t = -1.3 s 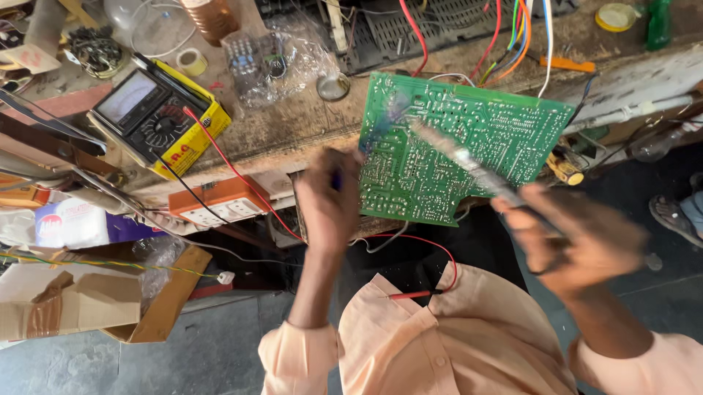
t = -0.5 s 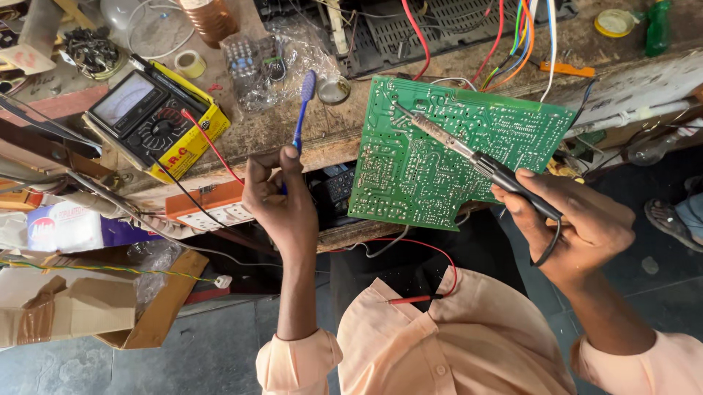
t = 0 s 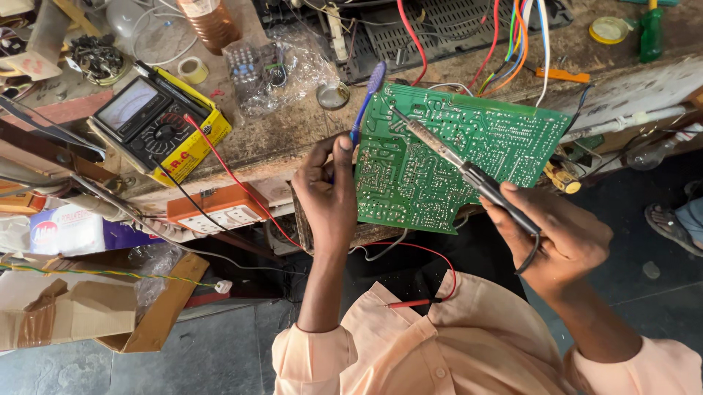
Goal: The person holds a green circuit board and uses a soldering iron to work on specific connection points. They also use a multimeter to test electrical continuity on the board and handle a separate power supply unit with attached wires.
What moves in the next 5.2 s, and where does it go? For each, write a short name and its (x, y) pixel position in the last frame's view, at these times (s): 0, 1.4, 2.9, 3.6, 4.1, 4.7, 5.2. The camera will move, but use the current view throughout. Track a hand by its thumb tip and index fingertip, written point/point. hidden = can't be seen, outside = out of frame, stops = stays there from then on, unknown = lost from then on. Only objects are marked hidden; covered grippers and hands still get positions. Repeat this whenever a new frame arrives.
large green circuit board: (448, 154) (446, 144) (461, 144) (430, 207) (413, 152) (425, 152) (414, 152)
soldering iron: (470, 173) (501, 156) outside hidden hidden hidden hidden
blue toothbrush: (360, 115) (341, 125) (256, 112) stops
left hand: (345, 139)/(354, 138) (317, 150)/(314, 159) (353, 82)/(357, 91) (348, 128)/(355, 130) (330, 111)/(336, 118) (359, 92)/(375, 97) (362, 86)/(384, 93)
right hand: (492, 203)/(508, 180) (542, 193)/(553, 171) outside unknown

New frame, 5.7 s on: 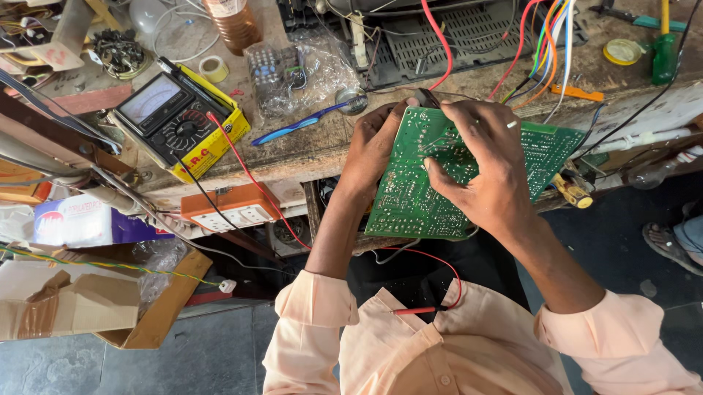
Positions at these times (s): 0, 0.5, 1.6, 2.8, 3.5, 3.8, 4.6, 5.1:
large green circuit board: (450, 170) (452, 171) (457, 166) (446, 164) (446, 172) (440, 176) (510, 209) (491, 216)
left hand: (406, 102)/(422, 111) (408, 102)/(423, 109) (408, 99)/(421, 106) (404, 93)/(420, 99) (403, 104)/(422, 112) (407, 103)/(414, 115) (557, 198)/(507, 111) (529, 186)/(493, 147)
right hand: (431, 162)/(446, 103) (430, 162)/(445, 108) (435, 159)/(447, 103) (428, 155)/(442, 97) (437, 128)/(440, 106) (440, 126)/(445, 110) (616, 239)/(590, 213) (570, 235)/(542, 218)

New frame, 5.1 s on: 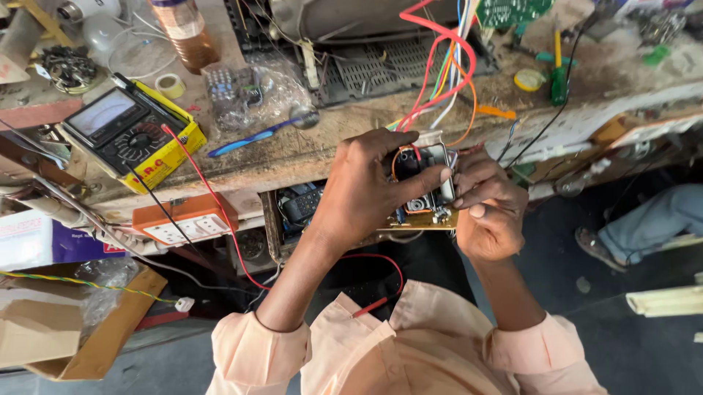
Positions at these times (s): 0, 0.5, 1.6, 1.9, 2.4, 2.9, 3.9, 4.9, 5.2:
large green circuit board: (417, 203) (483, 226) (419, 163) (429, 158) (432, 152) (423, 163) stops
left hand: (440, 175)/(415, 146) (539, 210)/(511, 136) (472, 228)/(469, 191) (483, 215)/(473, 172) (485, 200)/(476, 160) (476, 224)/(469, 188) stops
right hand: (478, 216)/(459, 205) (556, 246)/(533, 223) (452, 223)/(455, 222) (459, 208)/(454, 204) (466, 208)/(457, 199) (454, 245)/(441, 240) (429, 233)/(422, 233) (439, 230)/(435, 227) (436, 237)/(427, 233)

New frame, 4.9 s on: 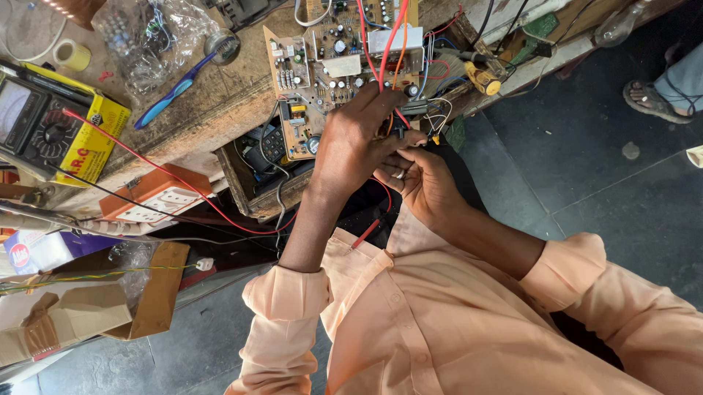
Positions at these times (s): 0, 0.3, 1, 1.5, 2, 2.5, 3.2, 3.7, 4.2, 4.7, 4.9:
large green circuit board: (346, 71) (347, 72) (353, 53) (347, 58) (346, 56) (348, 56) (342, 105) (309, 86) (300, 79) (288, 56) (289, 69)
small metal tweezers: hidden hidden hidden hidden outside (458, 52) hidden hidden hidden hidden hidden
left hand: (418, 139)/(400, 96) (421, 140)/(400, 94) (417, 148)/(402, 88) (408, 144)/(390, 87) (405, 140)/(387, 83) (402, 134)/(380, 80) (377, 61)/(346, 35) (329, 22)/outside (312, 11)/outside (308, 123)/outside (314, 127)/outside
right hand: (404, 147)/(399, 145) (404, 156)/(395, 153) (525, 5)/(516, 3) outside outside (485, 64)/(482, 56) (409, 89)/(411, 53) (377, 52)/(384, 31) (368, 45)/(374, 31) (349, 23)/(374, 20) (345, 42)/(371, 18)

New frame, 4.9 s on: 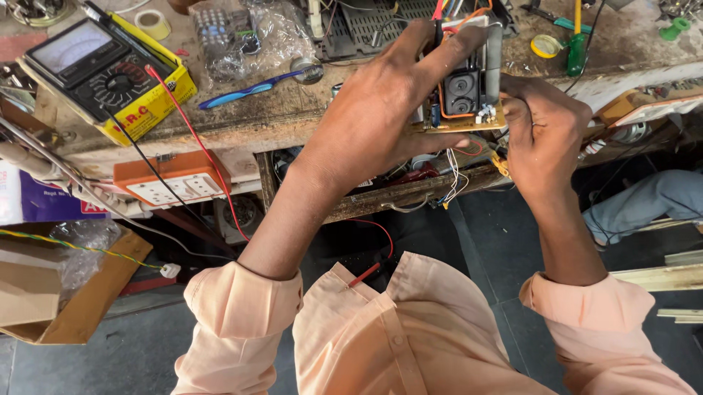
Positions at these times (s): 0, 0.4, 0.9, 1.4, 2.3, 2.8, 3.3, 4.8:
large green circuit board: (450, 101) (464, 112) (467, 150) (424, 138) (416, 147) (423, 141) (420, 139) (412, 150)
red multimeter probe: (366, 273) (366, 273) (366, 273) (366, 273) (366, 273) (366, 273) (366, 273) (417, 235)
left hand: (462, 150)/(479, 24) (471, 158)/(528, 39) (495, 124)/(484, 33) (396, 86)/(390, 64) (389, 135)/(378, 80) (393, 130)/(386, 85) (390, 111)/(381, 68) (339, 271)/(333, 254)
right hand: (506, 98)/(502, 89) (542, 107)/(541, 96) (577, 110)/(610, 62) (484, 88)/(494, 81) (467, 96)/(475, 82) (451, 123)/(461, 86) (595, 129)/(600, 120) (427, 239)/(420, 222)

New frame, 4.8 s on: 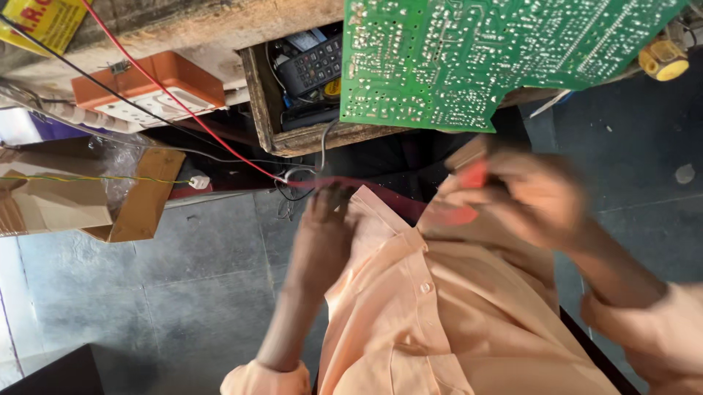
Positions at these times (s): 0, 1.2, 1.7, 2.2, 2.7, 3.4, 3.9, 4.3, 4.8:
large green circuit board: (483, 49) (483, 49) (483, 49) (483, 49) (483, 49) (501, 49) stops
red multimeter probe: (472, 178) outside outside outside outside (541, 16) (528, 13) (538, 10) (533, 5)
left hand: (362, 221)/(354, 201) (409, 217)/(416, 205) (402, 238)/(404, 223) (398, 238)/(398, 225) (367, 181)/(367, 162) outside outside outside outside
right hand: (483, 196)/(476, 171) outside outside outside outside (555, 29)/outside (540, 28)/outside (548, 25)/outside (544, 16)/outside

